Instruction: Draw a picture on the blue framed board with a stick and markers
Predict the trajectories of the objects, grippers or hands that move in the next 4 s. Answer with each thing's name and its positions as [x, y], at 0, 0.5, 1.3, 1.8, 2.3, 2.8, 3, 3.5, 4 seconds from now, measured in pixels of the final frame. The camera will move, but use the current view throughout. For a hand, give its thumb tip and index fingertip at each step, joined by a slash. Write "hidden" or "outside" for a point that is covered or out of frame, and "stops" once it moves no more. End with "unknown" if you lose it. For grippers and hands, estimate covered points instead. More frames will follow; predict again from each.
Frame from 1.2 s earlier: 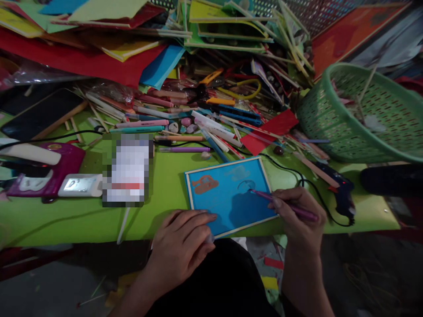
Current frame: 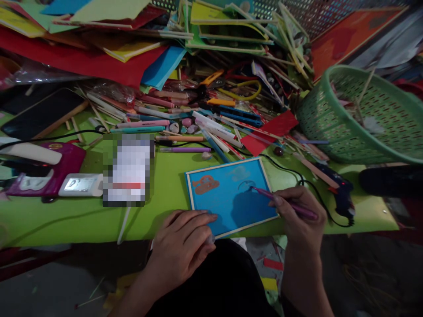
pink-purple marker pen: [285, 202] [281, 199] [280, 203] [279, 202] [283, 202] [281, 201] [284, 203] [279, 205] [278, 207]
right hand: [273, 196]/[276, 198] [272, 195]/[275, 195] [269, 199]/[272, 199] [268, 199]/[271, 200] [271, 196]/[275, 198] [271, 197]/[274, 197] [271, 197]/[277, 199] [267, 201]/[270, 203] [266, 205]/[268, 204]

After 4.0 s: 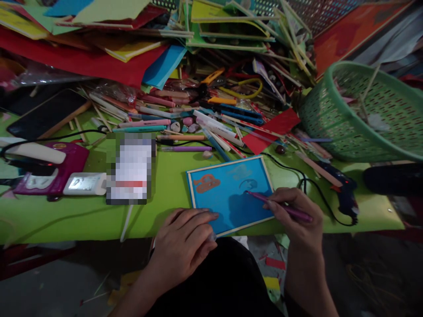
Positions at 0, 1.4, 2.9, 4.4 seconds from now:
blue framed board: [233, 195] [233, 195] [238, 197] [246, 180]
pink-purple marker pen: [280, 205] [281, 204] [298, 197] [304, 179]
left hand: [214, 237]/[213, 237] [214, 237]/[214, 237] [206, 162]/[206, 154] [219, 157]/[218, 151]
right hand: [267, 203]/[270, 203] [269, 201]/[271, 200] [285, 191]/[280, 183] [293, 185]/[301, 171]

